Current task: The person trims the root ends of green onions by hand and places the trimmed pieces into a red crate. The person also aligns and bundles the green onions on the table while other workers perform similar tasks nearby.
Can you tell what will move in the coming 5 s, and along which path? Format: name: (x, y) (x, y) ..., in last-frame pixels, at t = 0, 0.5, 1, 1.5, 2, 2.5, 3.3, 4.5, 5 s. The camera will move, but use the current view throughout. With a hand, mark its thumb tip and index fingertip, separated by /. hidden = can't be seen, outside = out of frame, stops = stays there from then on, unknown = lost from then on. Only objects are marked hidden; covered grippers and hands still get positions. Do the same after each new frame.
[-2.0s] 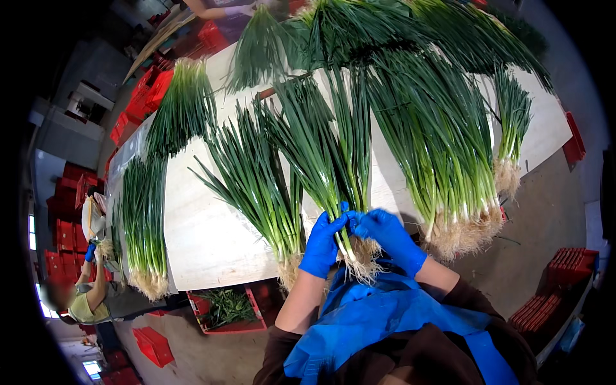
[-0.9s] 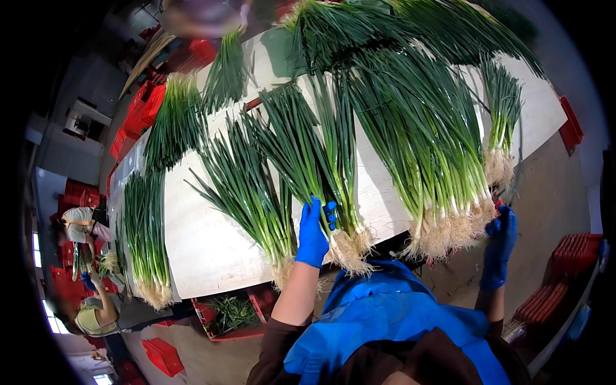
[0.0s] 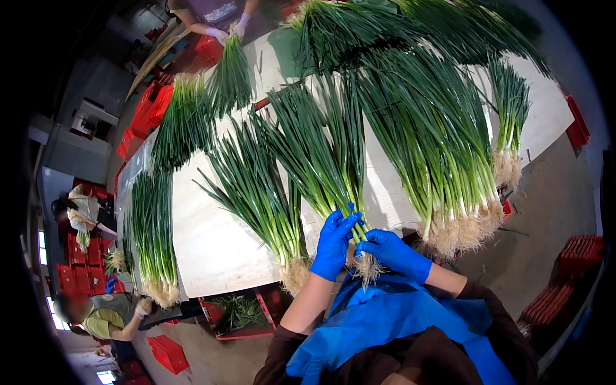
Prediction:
bunch of green onions: (329, 183) (320, 190) (366, 172) (367, 178) (358, 185) (360, 185) (366, 175) (530, 120) (492, 118)
left hand: (353, 219)/(351, 206) (325, 219)/(330, 208) (303, 232)/(273, 217) (353, 225)/(342, 208) (366, 220)/(369, 212) (367, 218)/(367, 218) (343, 241)/(348, 238) (334, 287)/(334, 283) (430, 229)/(424, 183)
right hand: (360, 248)/(364, 244) (341, 242)/(337, 238) (368, 226)/(376, 222) (376, 230)/(373, 223) (382, 241)/(375, 235) (375, 237)/(369, 233) (370, 202)/(364, 206) (517, 145)/(516, 141) (485, 211)/(490, 199)

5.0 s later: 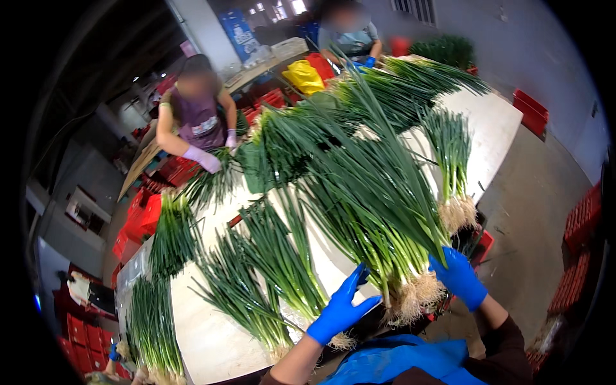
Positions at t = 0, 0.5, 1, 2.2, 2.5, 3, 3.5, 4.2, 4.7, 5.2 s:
bunch of green onions: (409, 188) (338, 250) (319, 271) (361, 225) (434, 150) (413, 173) hidden hidden hidden hidden
bunch of green onions: hidden hidden hidden hidden hidden (289, 280) (288, 280) (298, 281) (281, 285) (261, 298)
left hand: (377, 299)/(362, 265) (362, 273)/(365, 247) (346, 284)/(349, 266) (382, 249)/(381, 228) (346, 272)/(323, 259) (304, 325)/(288, 324) (301, 330)/(284, 325) (287, 320)/(290, 315) (301, 315)/(299, 305) (285, 322)/(287, 313)
right hand: (432, 266)/(434, 253) (378, 319)/(378, 309) (364, 283)/(364, 267) (389, 309)/(386, 304) (437, 190)/(432, 188) (325, 312)/(330, 301) (317, 314)/(315, 311) (323, 324)/(319, 321) (319, 339)/(327, 328) (306, 307)/(311, 300)

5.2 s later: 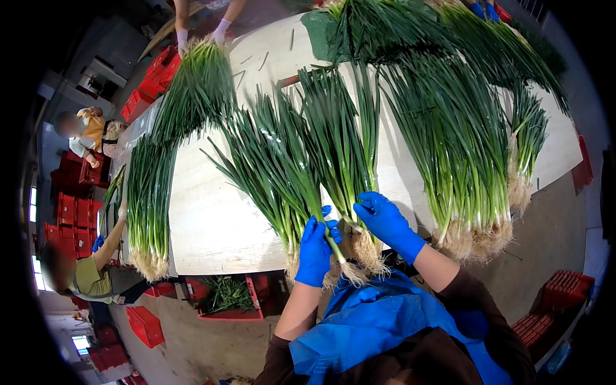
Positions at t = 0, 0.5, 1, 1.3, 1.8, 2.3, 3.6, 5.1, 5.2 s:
bunch of green onions: (300, 183) (293, 186) (281, 190) (327, 169) (330, 168) (295, 187) (294, 180) (315, 182) (314, 183)
left hand: (321, 222)/(326, 210) (320, 220)/(319, 215) (306, 220)/(300, 216) (341, 208)/(331, 202) (339, 210)/(338, 198) (327, 232)/(328, 211) (322, 216)/(320, 212) (328, 226)/(332, 216) (327, 228)/(331, 218)
right hand: (355, 211)/(360, 204) (343, 230)/(349, 225) (349, 231)/(356, 212) (367, 225)/(372, 207) (356, 231)/(365, 210) (366, 231)/(361, 219) (359, 229)/(360, 219) (380, 218)/(382, 214) (382, 218)/(383, 213)

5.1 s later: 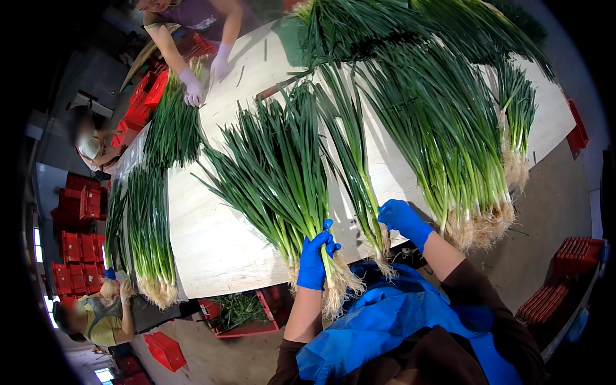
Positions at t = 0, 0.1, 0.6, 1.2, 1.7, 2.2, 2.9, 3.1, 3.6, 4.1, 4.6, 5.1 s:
bunch of green onions: (306, 193) (306, 193) (315, 199) (368, 174) (384, 175) (445, 217) (391, 216) (383, 218) (395, 220) (440, 233) (385, 225) (403, 196)
left hand: (325, 234)/(328, 224) (325, 236)/(328, 225) (344, 229)/(345, 217) (382, 221)/(380, 199) (370, 221)/(372, 190) (358, 264)/(364, 245) (349, 280)/(353, 265) (341, 288)/(347, 272) (344, 290)/(351, 274) (342, 296)/(351, 279) (342, 297)/(349, 283) (346, 269)/(350, 247)
right hand: (377, 218)/(380, 213) (379, 217)/(380, 213) (356, 241)/(361, 221) (379, 267)/(377, 254) (421, 200)/(421, 179) (480, 145)/(463, 122) (474, 149)/(475, 144) (540, 138)/(537, 132) (542, 191)/(548, 176) (473, 193)/(472, 188) (550, 187)/(551, 180) (481, 243)/(474, 234)

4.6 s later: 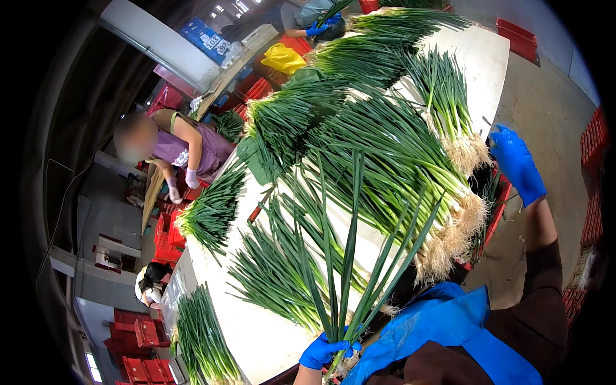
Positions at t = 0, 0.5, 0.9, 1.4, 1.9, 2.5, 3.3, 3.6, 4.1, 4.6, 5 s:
bunch of green onions: (342, 284) (334, 262) (332, 220) (363, 163) (439, 85) (415, 120) hidden hidden hidden hidden hidden
bunch of green onions: hidden hidden hidden hidden hidden (312, 272) (301, 277) (313, 276) (325, 267) (320, 269) (319, 272)
left hand: (349, 344)/(355, 332) (333, 324)/(340, 306) (343, 272)/(346, 248) (376, 205)/(370, 188) (350, 262)/(348, 253) (342, 307)/(323, 302) (336, 310)/(336, 295) (349, 300)/(348, 294) (358, 288)/(355, 283) (353, 296)/(352, 287) (352, 295)/(353, 290)
right hand: (495, 146)/(491, 139) (434, 257)/(432, 250) (381, 290)/(374, 265) (391, 260)/(386, 242) (440, 128)/(444, 115) (386, 218)/(383, 205) (366, 283)/(365, 269) (358, 287)/(361, 285) (364, 276)/(366, 279) (348, 277)/(350, 279) (332, 283)/(348, 287)

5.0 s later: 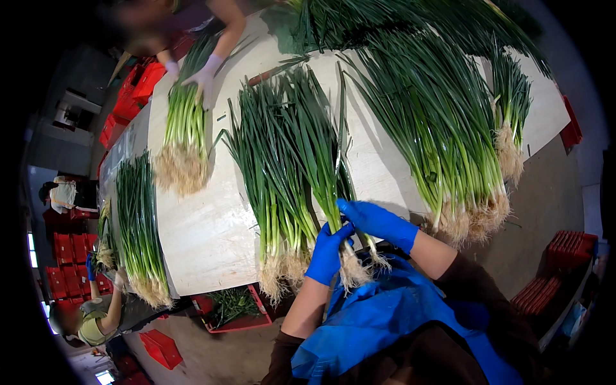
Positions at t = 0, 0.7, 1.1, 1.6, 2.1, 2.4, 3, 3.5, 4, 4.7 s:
bunch of green onions: (324, 183) (307, 184) (302, 183) (312, 188) (317, 195) (313, 198) (315, 200) (316, 191) (326, 187) (332, 180)
green onion leaf: hidden hidden hidden hidden hidden (335, 169) (365, 165) (338, 192) hidden hidden
left hand: (349, 228)/(347, 221) (329, 227)/(315, 218) (327, 225)/(311, 214) (334, 233)/(332, 216) (330, 254)/(341, 233) (327, 252)/(336, 233) (334, 244)/(338, 232) (332, 229)/(336, 219) (334, 229)/(341, 221) (352, 221)/(349, 214)
right hand: (340, 205)/(345, 215) (353, 226)/(357, 219) (351, 226)/(352, 223) (350, 226)/(351, 223) (343, 221)/(351, 200) (320, 202)/(327, 203) (347, 223)/(340, 219) (373, 255)/(362, 256) (345, 231)/(350, 225) (359, 231)/(358, 231)

